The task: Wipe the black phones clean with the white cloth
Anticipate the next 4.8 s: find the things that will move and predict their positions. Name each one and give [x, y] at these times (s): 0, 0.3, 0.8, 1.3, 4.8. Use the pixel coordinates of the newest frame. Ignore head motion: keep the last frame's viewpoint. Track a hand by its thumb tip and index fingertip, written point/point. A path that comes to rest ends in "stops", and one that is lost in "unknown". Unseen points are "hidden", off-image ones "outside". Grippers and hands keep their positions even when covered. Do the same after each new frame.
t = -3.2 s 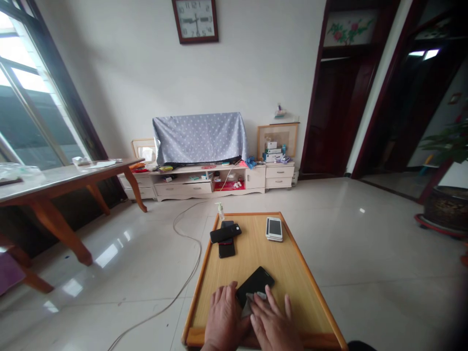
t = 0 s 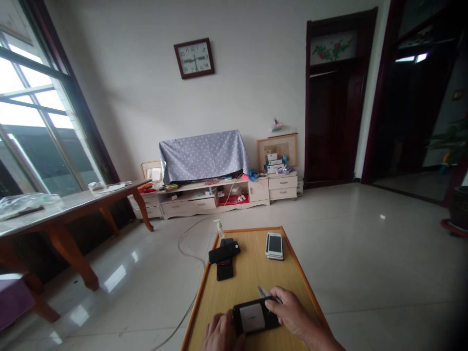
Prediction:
white cloth: [266, 294] [264, 295] [267, 289] [271, 283] hidden
black smartphone: [256, 316] [256, 316] [256, 315] [256, 315] [244, 322]
right hand: [267, 302]/[270, 306] [266, 303]/[268, 307] [270, 292]/[270, 299] [276, 285]/[275, 287] unknown

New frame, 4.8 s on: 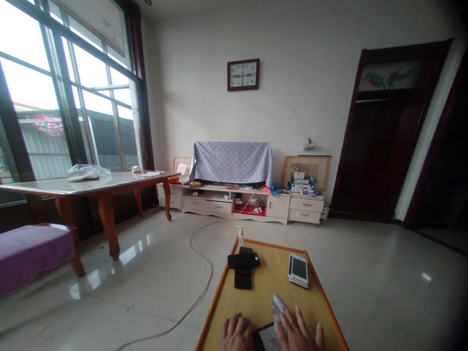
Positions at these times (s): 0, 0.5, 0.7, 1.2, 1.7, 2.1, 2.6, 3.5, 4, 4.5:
white cloth: hidden [282, 309] [285, 314] [292, 329] [274, 319] [281, 342] [280, 328] [268, 330] [261, 325] [261, 329]
black smartphone: [268, 338] [270, 340] [281, 336] [276, 336] [275, 335] [275, 336] [273, 337] [282, 330] stops
left hand: [251, 334]/[256, 332] [254, 348]/[256, 332] [253, 344]/[256, 332] outside/[260, 330] outside/[261, 329] outside/[261, 328] outside/[261, 328] outside/[261, 331] [261, 350]/[259, 329] [260, 347]/[259, 329]

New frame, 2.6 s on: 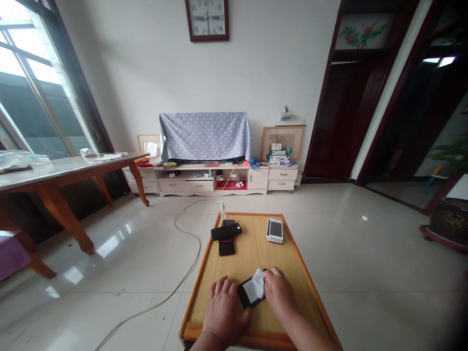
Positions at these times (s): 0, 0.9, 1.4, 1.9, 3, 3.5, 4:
white cloth: [258, 282] [248, 286] [241, 284] [241, 287] [265, 280] [270, 273] [280, 273]
black smartphone: [252, 291] [259, 283] [259, 282] [259, 284] [255, 286] [263, 280] [268, 279]
left hand: [248, 310]/[242, 286] [248, 307]/[242, 289] [242, 303]/[240, 287] [241, 301]/[240, 287] [247, 306]/[240, 282] [256, 300]/[248, 272] [261, 296]/[257, 280]
right hand: [267, 279]/[260, 282] [250, 304]/[242, 290] [236, 309]/[235, 285] [234, 315]/[233, 287] [263, 296]/[263, 273] [273, 286]/[268, 266] [287, 276]/[280, 282]

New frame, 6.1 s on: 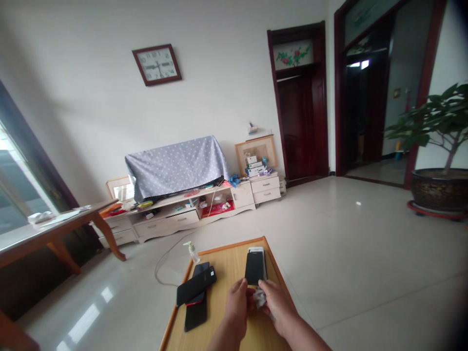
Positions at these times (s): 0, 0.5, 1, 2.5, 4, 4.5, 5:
white cloth: [260, 299] [259, 299] [258, 300] [232, 331] hidden hidden outside
black phone with white sticker: [196, 285] [196, 285] [196, 285] [199, 285] hidden outside outside
left hand: [248, 278]/[249, 284] [252, 277]/[248, 273] unknown

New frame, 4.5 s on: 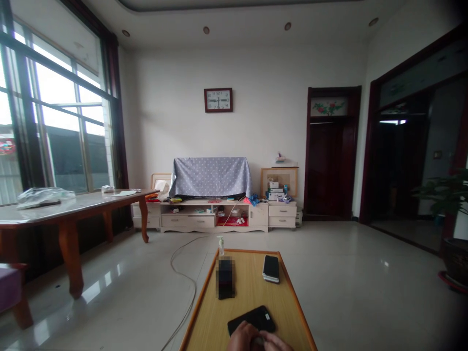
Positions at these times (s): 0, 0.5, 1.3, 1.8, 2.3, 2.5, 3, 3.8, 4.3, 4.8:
white cloth: hidden [252, 344] [261, 340] [266, 338] [257, 336] [255, 336] [246, 345] [246, 338] [248, 335] [245, 334]
black phone with white sticker: [252, 322] [252, 322] [256, 329] [255, 342] [257, 339] [251, 342] [253, 344] [247, 347] stops

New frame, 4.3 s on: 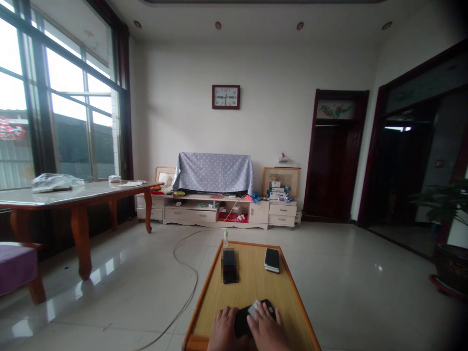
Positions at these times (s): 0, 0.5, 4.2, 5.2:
black phone with white sticker: [252, 316] [253, 317] [259, 299] [258, 298]
left hand: [241, 338]/[239, 312] [240, 338]/[236, 307] [248, 319]/[243, 297] [248, 317]/[242, 299]

